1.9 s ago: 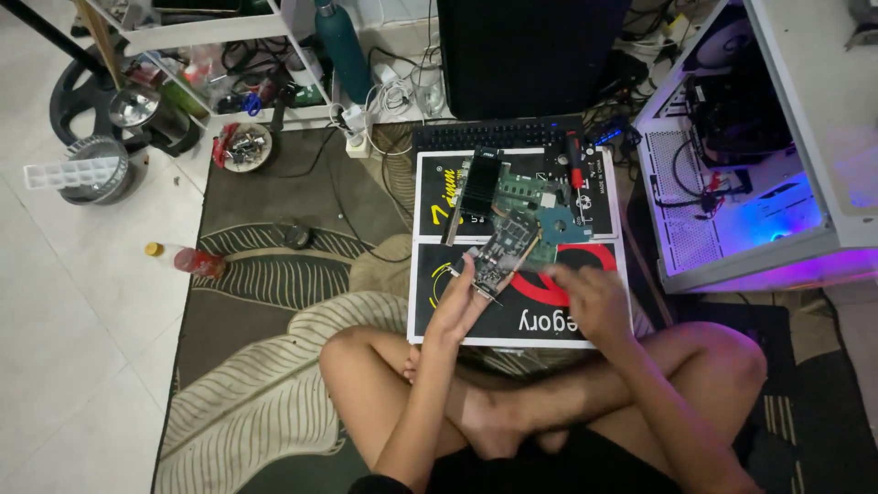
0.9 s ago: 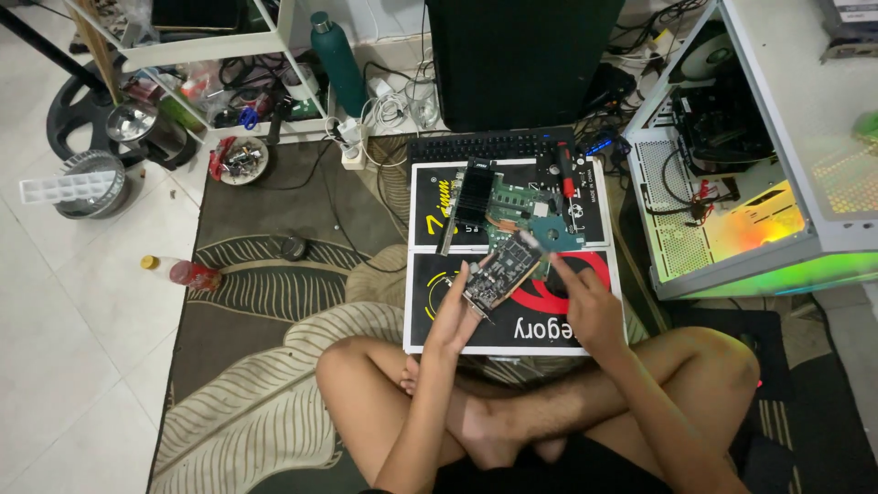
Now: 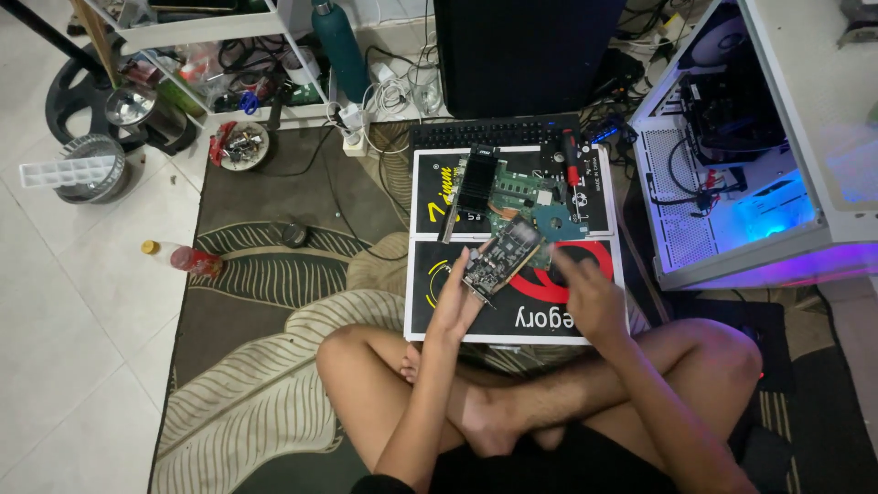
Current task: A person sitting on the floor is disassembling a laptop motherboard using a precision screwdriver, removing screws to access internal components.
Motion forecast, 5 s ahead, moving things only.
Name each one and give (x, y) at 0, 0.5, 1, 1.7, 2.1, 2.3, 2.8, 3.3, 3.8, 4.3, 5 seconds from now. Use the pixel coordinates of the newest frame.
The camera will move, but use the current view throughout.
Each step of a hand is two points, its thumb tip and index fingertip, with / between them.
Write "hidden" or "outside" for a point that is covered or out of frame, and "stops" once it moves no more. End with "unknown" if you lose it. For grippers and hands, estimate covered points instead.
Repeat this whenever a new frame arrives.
small cleaning toothbrush: (553, 252) (561, 243) (539, 274) (535, 278) (538, 276) (537, 278) (556, 263) (538, 276) (537, 274) (547, 265) (556, 254)
left hand: (465, 244)/(494, 236) (462, 242)/(491, 234) (461, 242)/(491, 233) (461, 251)/(486, 237) (461, 252)/(483, 238) (459, 250)/(483, 237) (459, 250)/(485, 240) (468, 255)/(497, 246) (474, 255)/(500, 247) stops
right hand: (573, 283)/(546, 254) (577, 281)/(550, 252) (546, 287)/(550, 279) (556, 294)/(543, 288) (557, 291)/(542, 287) (556, 289)/(548, 286) (569, 285)/(560, 277) (561, 294)/(539, 278) (570, 290)/(542, 267) (575, 286)/(546, 259) (576, 285)/(551, 257)

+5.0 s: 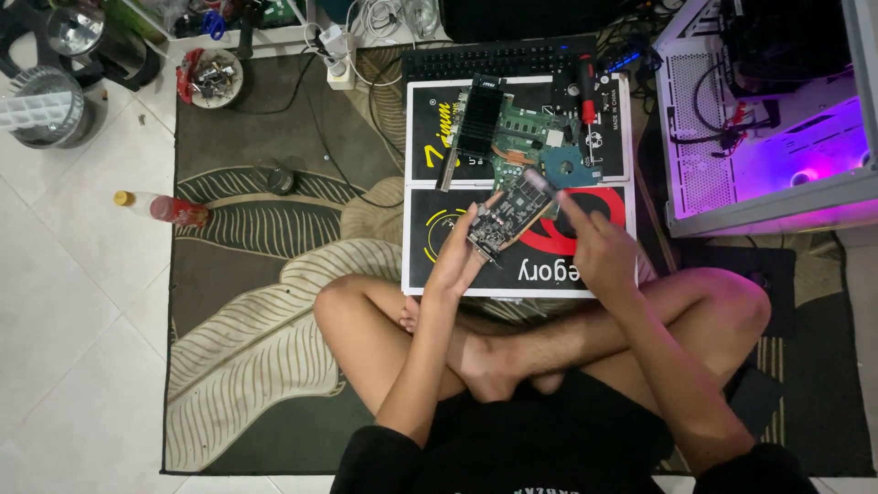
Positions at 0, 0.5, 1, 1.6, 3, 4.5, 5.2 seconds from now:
small black graphics card: (510, 214) (508, 213) (502, 206) (500, 203) (511, 203) (491, 188) (503, 203)
small cleaning toothbrush: (560, 198) (560, 196) (550, 211) (566, 198) (563, 190) (542, 206) (557, 199)
left hand: (472, 203)/(499, 192) (470, 201)/(499, 189) (462, 197)/(490, 182) (459, 194)/(488, 178) (473, 195)/(500, 181) (450, 190)/(476, 170) (462, 191)/(491, 175)
right hand: (580, 232)/(554, 201) (577, 237)/(549, 203) (576, 241)/(543, 207) (583, 238)/(558, 202) (578, 224)/(554, 193) (564, 242)/(538, 222) (578, 236)/(548, 202)

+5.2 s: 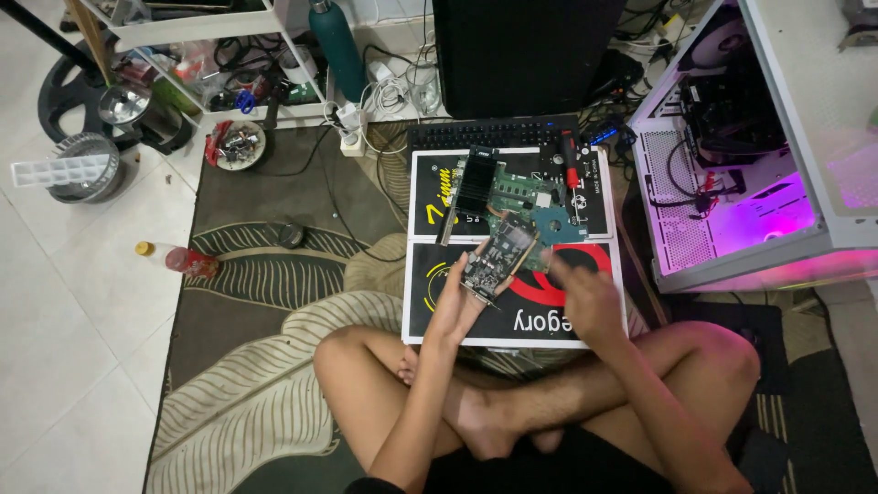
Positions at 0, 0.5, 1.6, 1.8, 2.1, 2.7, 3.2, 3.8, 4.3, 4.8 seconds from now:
small cleaning toothbrush: (547, 257) (535, 265) (550, 249) (554, 245) (537, 265) (543, 259) (547, 253) (531, 268) (525, 272) (532, 268)

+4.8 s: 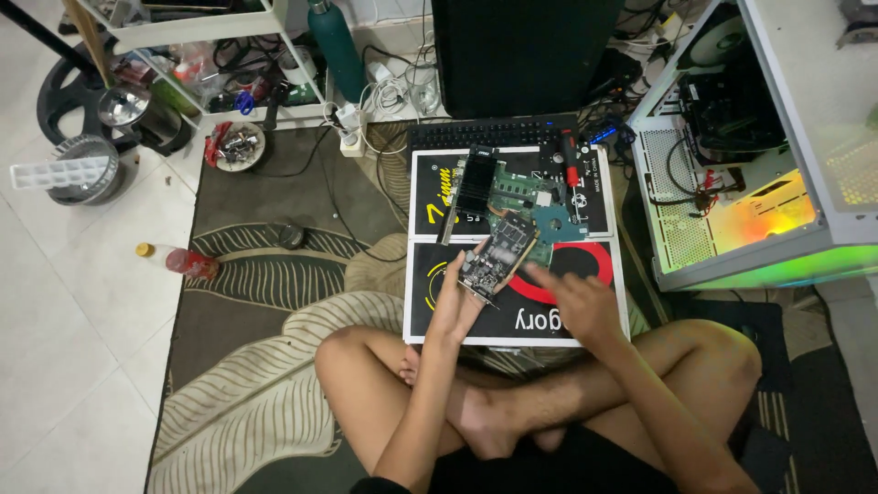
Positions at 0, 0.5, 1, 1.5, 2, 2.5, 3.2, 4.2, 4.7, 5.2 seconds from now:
small cleaning toothbrush: (532, 270) (532, 269) (546, 258) (559, 246) (557, 245) (544, 260) (538, 265) (526, 273) (521, 276) (529, 270)
right hand: (565, 286)/(538, 261) (562, 286)/(535, 264) (563, 279)/(542, 254) (570, 280)/(545, 254) (567, 280)/(544, 254) (560, 288)/(534, 263) (557, 295)/(527, 275) (556, 289)/(529, 264) (555, 288)/(527, 266) (560, 284)/(530, 259)

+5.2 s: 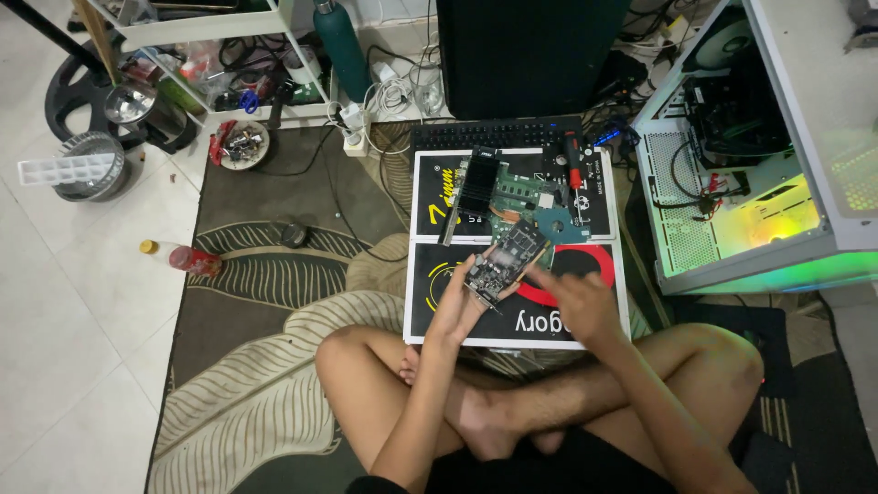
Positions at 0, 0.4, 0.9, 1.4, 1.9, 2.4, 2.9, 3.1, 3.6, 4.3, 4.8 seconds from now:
small cleaning toothbrush: (532, 272) (531, 275) (527, 276) (529, 274) (534, 268) (540, 265) (548, 259) (532, 272) (541, 263) (517, 287) (526, 279)
left hand: (473, 253)/(499, 242) (471, 253)/(499, 242) (466, 251)/(494, 239) (466, 249)/(493, 237) (462, 247)/(488, 235) (465, 247)/(492, 236) (470, 250)/(497, 239) (471, 250)/(497, 240) (469, 251)/(496, 240) (454, 246)/(479, 232) (451, 249)/(479, 232)
right hand: (564, 286)/(533, 261) (560, 291)/(534, 266) (565, 292)/(538, 266) (565, 288)/(538, 263) (566, 284)/(537, 259) (568, 285)/(543, 258) (569, 285)/(545, 257) (563, 288)/(538, 264) (569, 283)/(544, 256) (557, 298)/(525, 280) (559, 295)/(526, 276)

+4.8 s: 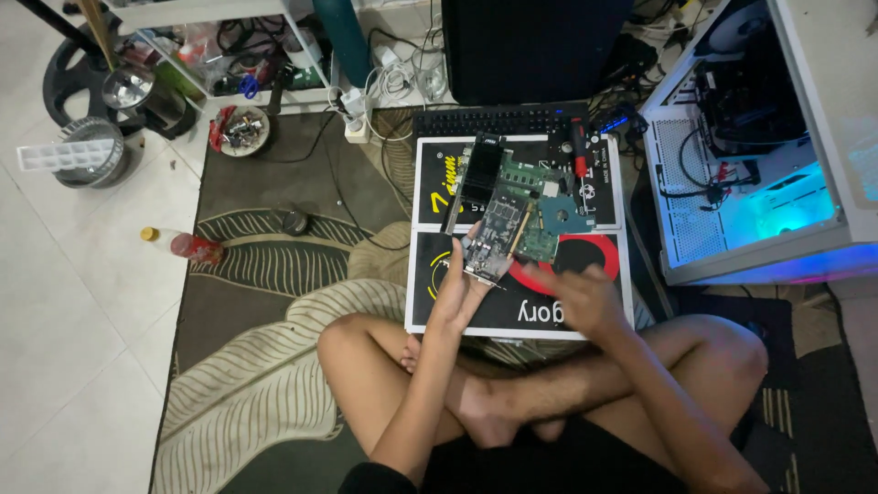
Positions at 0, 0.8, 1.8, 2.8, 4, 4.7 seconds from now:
small black graphics card: (497, 239) (495, 244) (503, 248) (515, 255) (513, 250) (506, 246)
small cleaning toothbrush: (528, 269) (564, 246) (557, 245) (539, 266) stops
left hand: (453, 237)/(481, 221) (452, 239)/(482, 226) (467, 239)/(495, 228) (483, 247)/(504, 239) (476, 244)/(501, 234) (469, 241)/(495, 230)
right hand: (561, 285)/(528, 265) (573, 277)/(557, 258) stops

